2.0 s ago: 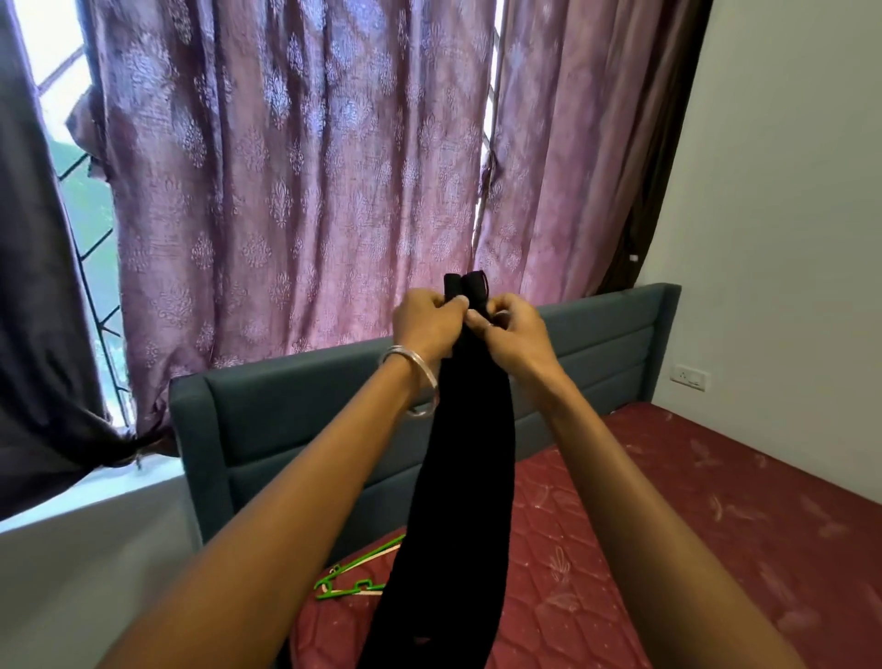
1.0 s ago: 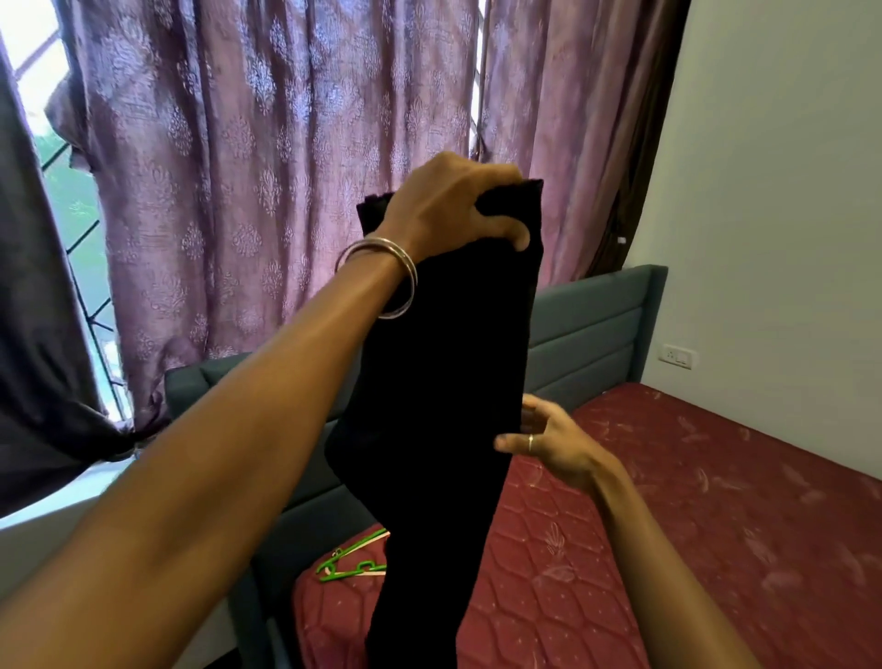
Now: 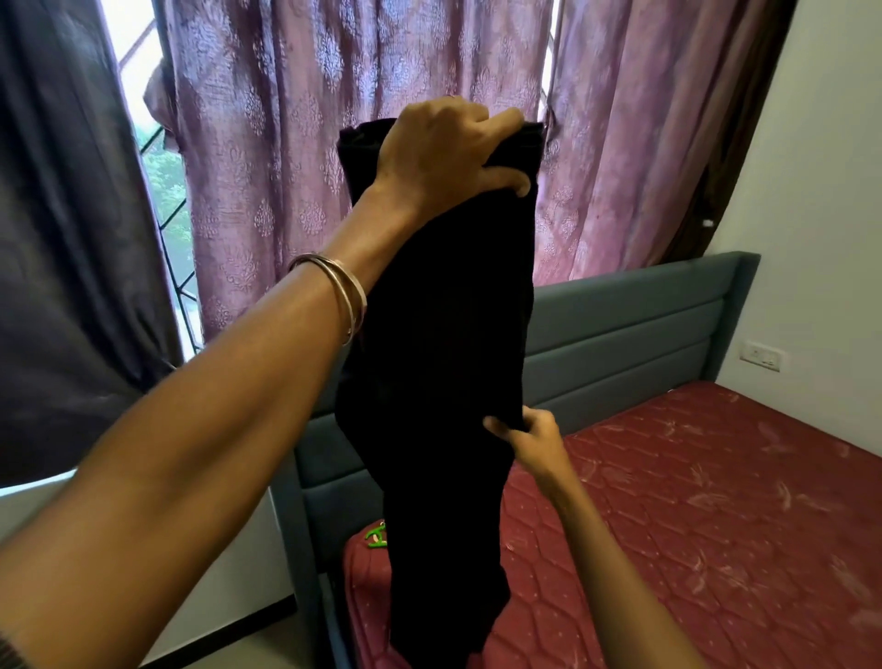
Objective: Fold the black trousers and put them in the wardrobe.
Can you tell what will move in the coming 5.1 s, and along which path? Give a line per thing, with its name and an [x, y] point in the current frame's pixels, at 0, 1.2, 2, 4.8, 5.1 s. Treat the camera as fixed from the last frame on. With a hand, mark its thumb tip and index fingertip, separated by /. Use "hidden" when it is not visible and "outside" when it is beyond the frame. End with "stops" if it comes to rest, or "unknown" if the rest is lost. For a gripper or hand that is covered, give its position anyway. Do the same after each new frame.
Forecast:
black trousers: [438, 400] [546, 490] outside outside outside
left hand: [531, 178]/[494, 126] [465, 271]/[431, 266] [434, 560]/[421, 556] outside/[603, 666] outside
right hand: [480, 419]/[493, 429] [659, 490]/[656, 500] outside unknown

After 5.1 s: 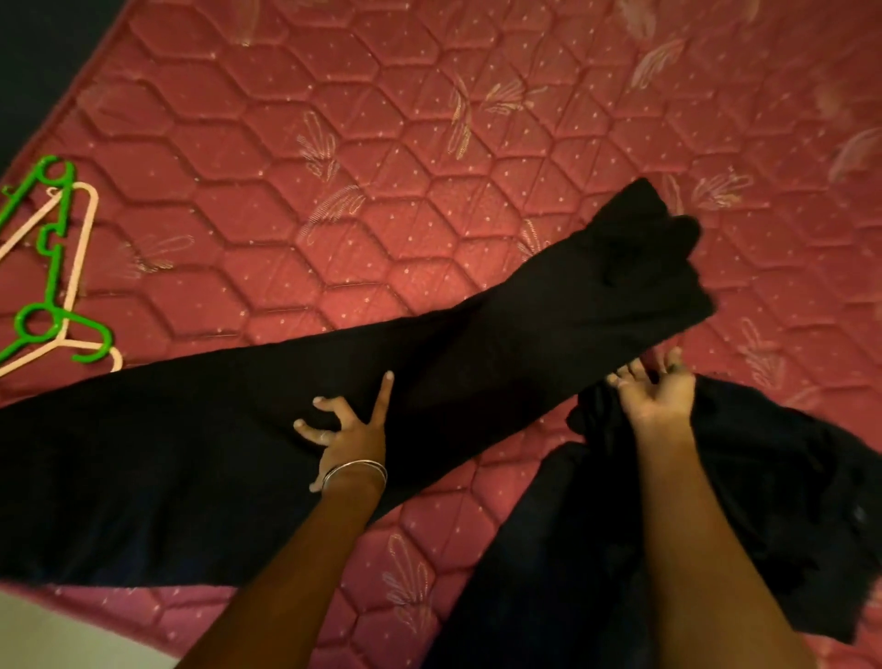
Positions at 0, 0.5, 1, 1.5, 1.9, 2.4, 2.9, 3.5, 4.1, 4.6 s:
black trousers: [365, 400] [382, 416] [374, 412] [363, 412] [378, 407] [413, 379] [413, 382] [394, 406] [411, 392] [422, 387]
left hand: [352, 443]/[375, 371] [370, 459]/[383, 367] [380, 458]/[393, 365] [378, 525]/[366, 537] [514, 372]/[510, 328] [489, 353]/[475, 294] [463, 357]/[442, 332] [384, 329]/[387, 335] [472, 417]/[482, 346] [474, 435]/[485, 351]
right hand: [659, 345]/[651, 347] [622, 376]/[620, 384] [665, 336]/[678, 327] [446, 393]/[440, 382] [615, 326]/[628, 334] [684, 351]/[695, 350] [727, 378]/[754, 371] [403, 419]/[426, 337] [704, 346]/[696, 355] [754, 331]/[744, 336]

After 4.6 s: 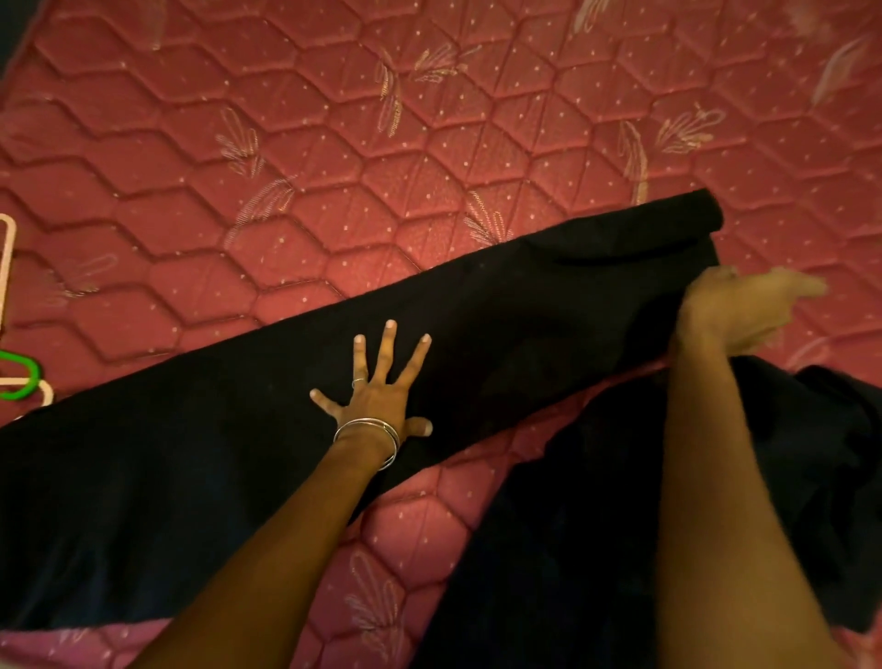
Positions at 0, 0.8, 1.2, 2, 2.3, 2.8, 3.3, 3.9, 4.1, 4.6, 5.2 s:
black trousers: [351, 386] [371, 390] [325, 402] [218, 479] [226, 466] [217, 470] [202, 484] [266, 472] stops
green plastic hanger: [19, 375] [19, 375] [19, 375] [19, 375] [19, 375] [19, 375] [19, 375] [19, 375] outside outside outside
left hand: [431, 432]/[427, 337] [431, 398]/[422, 339] [308, 402]/[321, 393] outside outside outside outside outside outside outside outside
right hand: [725, 267]/[715, 275] [613, 317]/[667, 343] [518, 300]/[577, 258] [255, 500]/[261, 464] [144, 565]/[132, 507] [71, 526]/[65, 494] [288, 445]/[330, 394] [53, 441]/[53, 436] [16, 381]/[54, 368] outside outside

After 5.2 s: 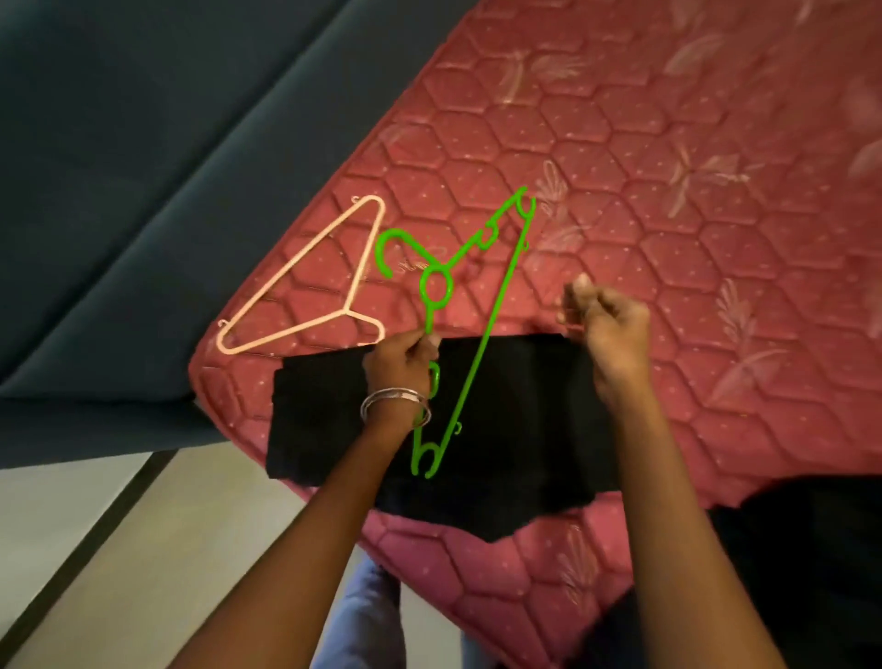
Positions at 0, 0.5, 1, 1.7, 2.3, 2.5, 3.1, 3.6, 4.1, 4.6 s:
black trousers: [448, 428] [485, 440] [423, 429] [417, 433] [410, 429] [380, 443] [392, 442] [401, 453] outside hidden
green plastic hanger: [455, 310] [470, 417] [456, 430] [557, 448] [536, 447] [516, 442] [518, 441] [492, 395] [397, 463] hidden
left hand: [437, 337]/[438, 345] [476, 467]/[478, 457] [471, 481]/[473, 466] [440, 436]/[391, 437] [350, 438]/[346, 411] [295, 455]/[291, 435] [328, 459]/[310, 449] [349, 461]/[328, 417] outside/[82, 564] unknown
right hand: [577, 281]/[563, 301] [625, 457]/[630, 449] [480, 496]/[454, 464] [642, 472]/[590, 446] [561, 460]/[561, 464] [536, 453]/[540, 463] [541, 451]/[540, 462] [520, 412]/[516, 419] [330, 624]/[303, 616] unknown

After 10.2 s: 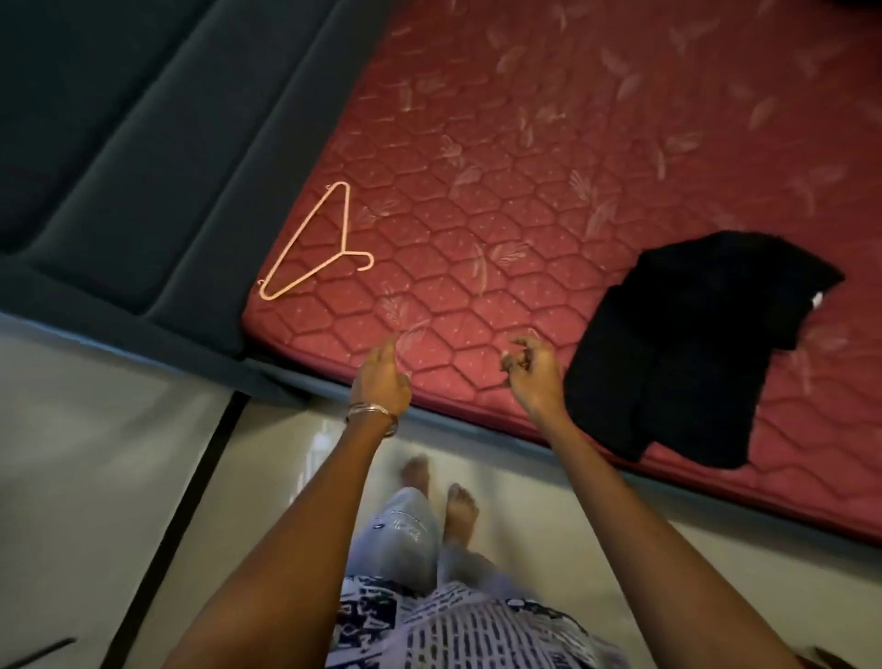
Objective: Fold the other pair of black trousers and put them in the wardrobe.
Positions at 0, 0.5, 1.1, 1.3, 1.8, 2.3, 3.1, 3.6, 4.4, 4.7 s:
black trousers: [689, 345] [689, 345] [689, 345] [689, 345] [705, 320] [549, 244] [439, 219] [484, 136] [543, 72] [546, 67]
left hand: [397, 376]/[392, 336] [480, 339]/[482, 332] [636, 301]/[642, 297] [651, 293]/[653, 287] [669, 248]/[676, 232] [558, 102]/[549, 94] [244, 124]/[288, 141] [389, 130]/[406, 148] outside [360, 47]/outside
right hand: [513, 362]/[506, 344] [595, 370]/[597, 369] [745, 293]/[751, 339] [752, 286]/[747, 329] [708, 223]/[692, 249] [620, 178]/[615, 185] [380, 10]/outside outside outside outside

